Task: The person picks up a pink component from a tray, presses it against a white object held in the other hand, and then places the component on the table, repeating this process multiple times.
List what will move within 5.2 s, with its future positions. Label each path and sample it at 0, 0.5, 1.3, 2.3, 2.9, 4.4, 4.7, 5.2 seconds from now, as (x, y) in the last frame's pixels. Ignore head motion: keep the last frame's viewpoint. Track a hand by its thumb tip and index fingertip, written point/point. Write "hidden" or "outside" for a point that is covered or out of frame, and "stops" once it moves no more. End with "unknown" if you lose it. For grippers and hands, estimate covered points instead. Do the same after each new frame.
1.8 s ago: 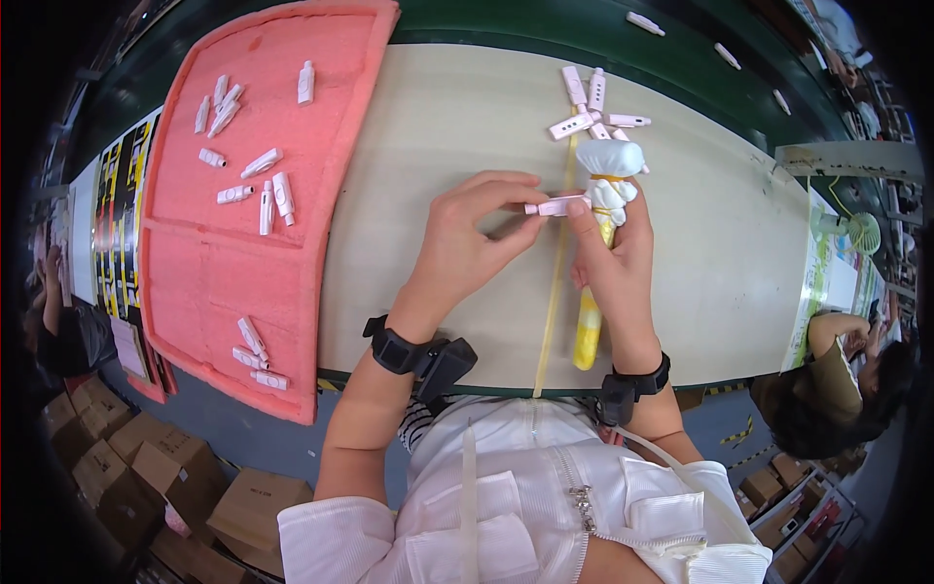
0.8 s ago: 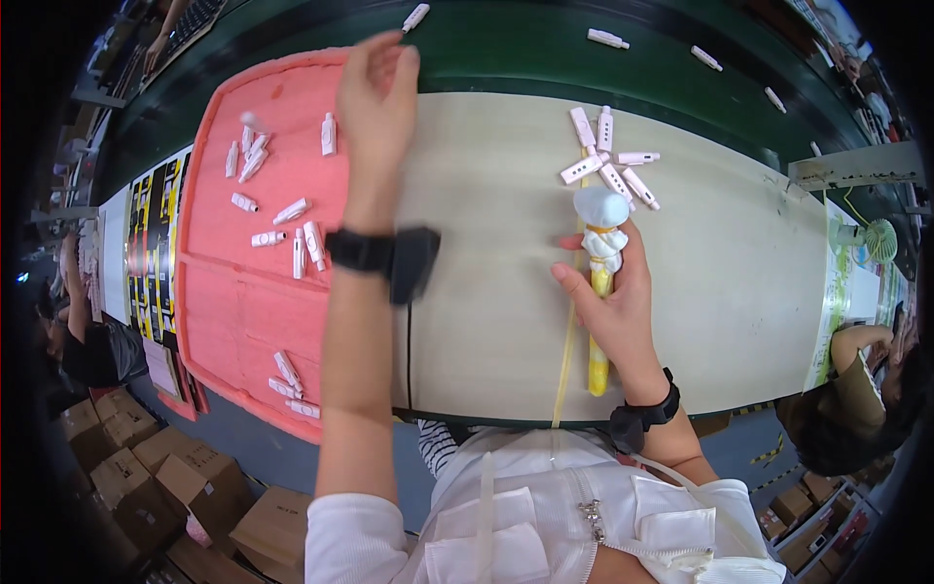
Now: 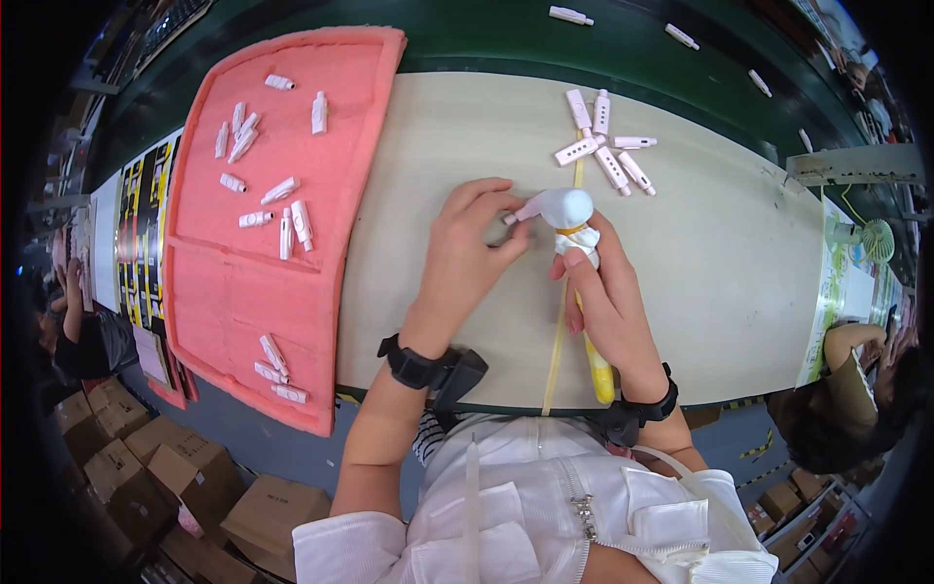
padded mallet with yellow handle: (582, 274) (568, 278) (608, 262) (598, 256) (584, 273) (607, 260) (606, 258) (601, 255)
pink plastic component: (528, 210) (527, 218) (571, 231) (342, 80) stops
pink plastic component: (571, 16) (571, 16) hidden hidden (532, 217) (566, 238) (307, 137) (294, 164)
pink plastic component: (682, 35) (682, 35) (682, 35) (682, 35) (682, 35) hidden hidden outside
left hand: (520, 218)/(511, 193) (526, 230)/(522, 216) (556, 242)/(560, 223) (474, 1)/outside (529, 224)/(521, 205) (552, 245)/(559, 225) (338, 134)/(351, 119) outside
right hand: (574, 250)/(571, 212) (558, 256)/(569, 202) (578, 229)/(604, 190) (566, 239)/(598, 189) (575, 246)/(572, 206) (576, 234)/(603, 193) (572, 238)/(598, 194) (567, 241)/(598, 192)

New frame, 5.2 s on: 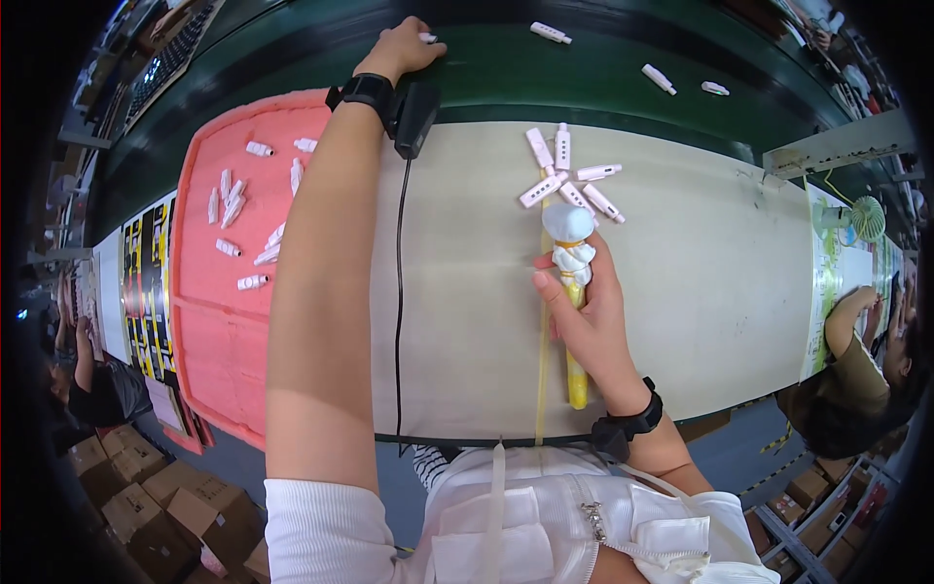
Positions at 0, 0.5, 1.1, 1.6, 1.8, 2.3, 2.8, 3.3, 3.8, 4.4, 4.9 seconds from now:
padded mallet with yellow handle: (574, 286) (565, 299) (551, 310) (581, 285) (576, 288) (575, 289) (574, 288) (573, 290) (548, 312) (542, 320) (579, 290)
pink plastic component: (281, 225) (274, 251) stops
pink plastic component: (428, 38) (502, 239) (504, 254) (524, 260) (530, 265) (532, 271) (415, 215) (320, 175) stops
pink plastic component: (550, 32) (550, 32) (550, 32) (550, 32) (550, 32) (550, 32) (550, 32) (437, 51) (494, 265) (490, 274) (531, 274)
left hand: (433, 39)/(417, 21) (498, 246)/(489, 229) (502, 271)/(497, 258) (515, 276)/(514, 254) (524, 278)/(529, 256) (513, 275)/(517, 250) (371, 90)/(362, 76) (441, 65)/(427, 51) (496, 267)/(490, 253) (499, 276)/(493, 266) (523, 283)/(522, 268)
right hand: (539, 277)/(566, 224) (539, 282)/(553, 231) (531, 293)/(538, 240) (547, 260)/(566, 225) (540, 265)/(560, 228) (541, 268)/(562, 226) (539, 276)/(563, 226) (539, 277)/(563, 227) (531, 289)/(530, 247) (522, 292)/(527, 251) (544, 268)/(563, 230)

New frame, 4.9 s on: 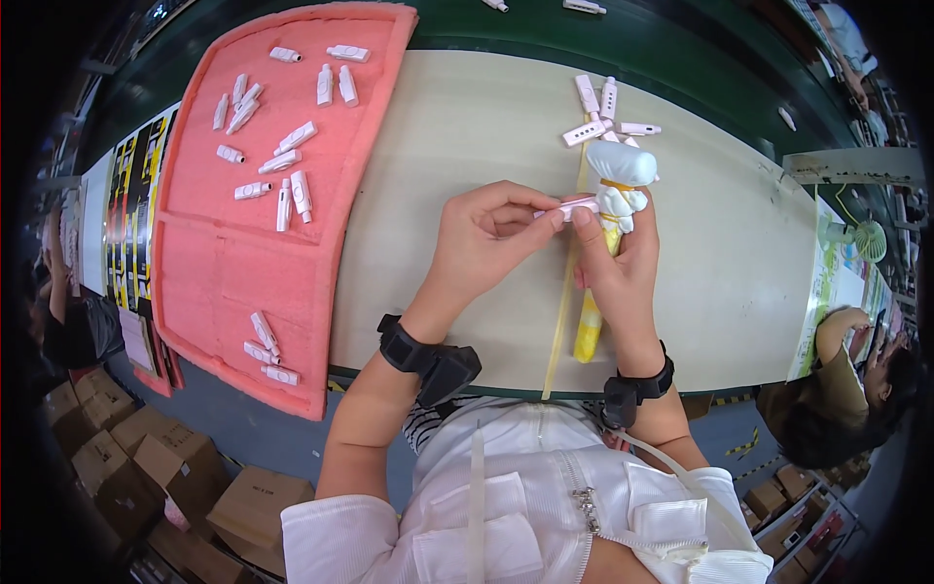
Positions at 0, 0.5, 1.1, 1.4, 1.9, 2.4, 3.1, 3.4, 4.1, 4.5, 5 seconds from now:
padded mallet with yellow handle: (610, 237) (604, 237) (601, 239) (598, 239) (597, 239) (596, 238) (579, 260) (578, 261) (580, 262) (614, 240) (607, 238)
pink plastic component: (571, 209) (567, 211) (562, 218) (302, 104) (289, 118) (278, 131) stops
pink plastic component: (495, 3) (495, 3) (495, 3) (495, 3) (521, 36) (540, 63) (524, 199) (528, 203) (531, 203) (565, 219) (563, 220)
pink plastic component: (584, 6) (584, 6) (584, 6) (584, 6) (584, 6) (578, 74) (550, 108) stops
left hand: (553, 222)/(553, 207) (549, 230)/(553, 216) (543, 229)/(544, 213) (344, 101)/(366, 87) outside (546, 81)/(543, 62) (525, 211)/(528, 185) (529, 208)/(534, 180) (526, 216)/(528, 197) (557, 232)/(564, 214) (550, 224)/(555, 198)
right hand: (579, 208)/(599, 176) (572, 213)/(596, 178) (566, 219)/(595, 174) (560, 226)/(593, 174) (559, 225)/(594, 172) (558, 227)/(596, 169) (561, 231)/(563, 190) (566, 232)/(564, 192) (563, 233)/(572, 194) (587, 207)/(604, 175) (575, 216)/(604, 175)

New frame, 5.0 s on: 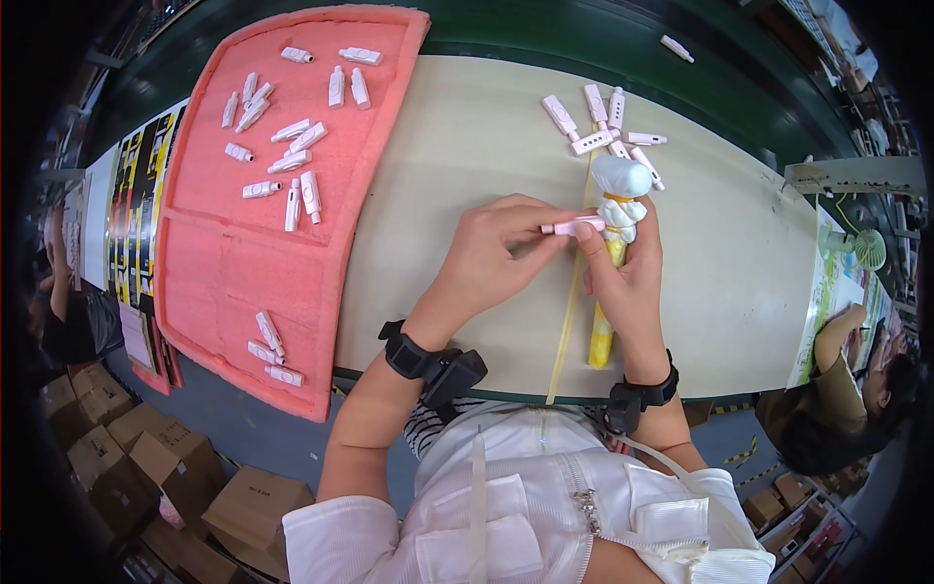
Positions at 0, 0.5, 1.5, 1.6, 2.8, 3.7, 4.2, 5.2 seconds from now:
padded mallet with yellow handle: (614, 245) (617, 247) (586, 270) (585, 270) (622, 246) (614, 247) (619, 253) (598, 259)
pink plastic component: (574, 226) (280, 90) (309, 71) stops
pink plastic component: (559, 115) (559, 115) (538, 196) (537, 196) (586, 217) (367, 51) stops
pink plastic component: (677, 48) (677, 48) (677, 48) (677, 48) (677, 48) (601, 55) (563, 63) (555, 200)
left hand: (559, 230)/(565, 205) (524, 118)/(534, 95) (527, 207)/(529, 187) (527, 206)/(528, 186) (570, 228)/(573, 211) (541, 1)/outside (516, 81)/(502, 76) (535, 219)/(539, 200)
right hand: (583, 223)/(612, 184) (588, 223)/(618, 179) (563, 245)/(573, 197) (564, 245)/(574, 197) (590, 221)/(617, 184) (583, 225)/(604, 192) (590, 231)/(609, 193) (581, 226)/(597, 186)

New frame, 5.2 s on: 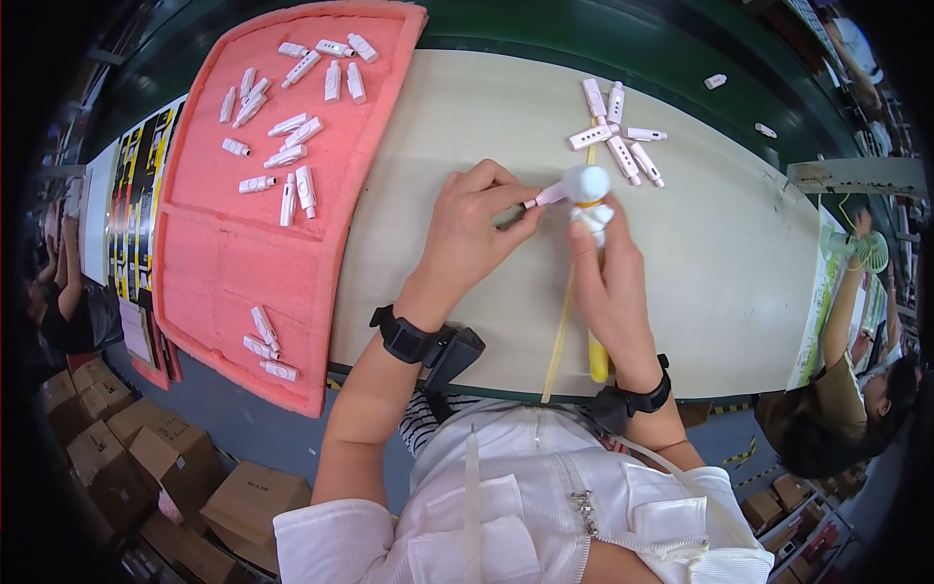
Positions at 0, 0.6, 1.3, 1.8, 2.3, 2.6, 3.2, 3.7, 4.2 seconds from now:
padded mallet with yellow handle: (593, 255) (617, 244) (638, 238) (634, 239) (585, 265) (593, 256) (617, 240) (607, 243) (600, 247)
pink plastic component: (549, 196) (583, 216) (352, 126) (395, 190) (395, 190) (395, 190) (395, 190) (395, 190) (430, 184)
pink plastic component: (591, 136) (591, 136) (591, 136) (564, 142) (540, 195) (544, 195) (576, 208) (561, 204) (455, 201)
left hand: (529, 215)/(534, 196) (562, 232)/(571, 206) (496, 135)/(493, 133) (575, 167)/(570, 139) (524, 210)/(523, 191) (525, 214)/(526, 201) (558, 223)/(559, 211) (545, 225)/(550, 204) (430, 213)/(419, 185)
right hand: (575, 222)/(592, 182) (585, 218)/(612, 180) (621, 199)/(638, 177) (624, 200)/(637, 174) (567, 241)/(576, 193) (579, 238)/(597, 186) (587, 212)/(608, 181) (580, 214)/(604, 178) (565, 226)/(594, 182)

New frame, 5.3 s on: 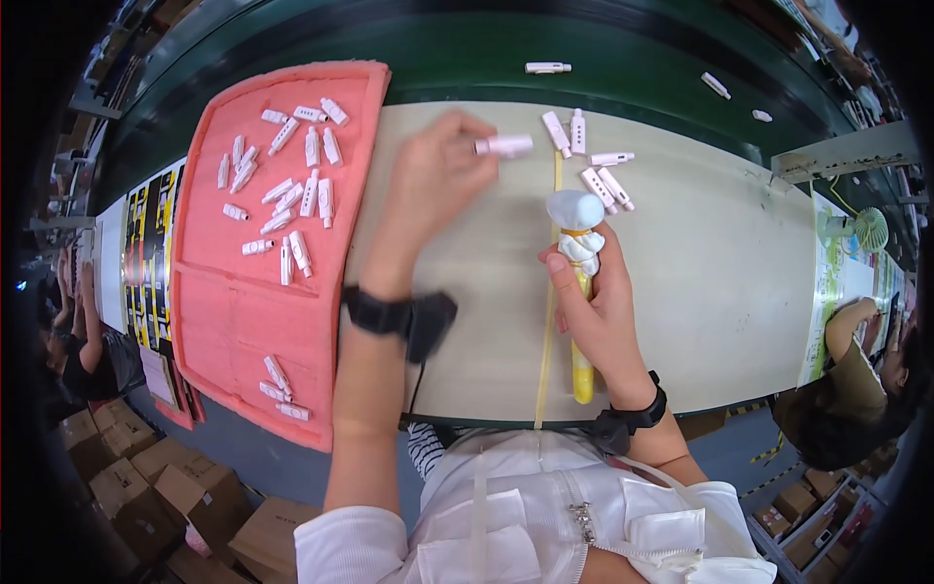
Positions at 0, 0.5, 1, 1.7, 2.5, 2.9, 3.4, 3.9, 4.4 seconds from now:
padded mallet with yellow handle: (582, 279) (560, 291) (554, 293) (591, 267) (590, 269) (574, 274) (559, 290) (570, 283) (587, 268)
pink plastic component: (504, 145) (512, 256) (508, 240) (545, 250) (306, 159) (319, 140) hidden hidden hidden
pink plastic component: (547, 67) (547, 67) (547, 67) (547, 67) (547, 67) (406, 67) (505, 240) (516, 232) (532, 241)
left hand: (490, 159)/(487, 140) (508, 263)/(506, 247) (510, 253)/(501, 245) (524, 261)/(520, 253) (313, 180)/(333, 155) (400, 69)/(398, 51) (505, 252)/(501, 228) (508, 249)/(504, 236) (521, 259)/(517, 237)
right hand: (558, 256)/(574, 211) (538, 269)/(541, 227) (532, 275)/(540, 224) (564, 235)/(579, 213) (561, 244)/(583, 202) (542, 258)/(565, 208) (546, 263)/(542, 227) (549, 269)/(554, 222) (556, 241)/(575, 208)

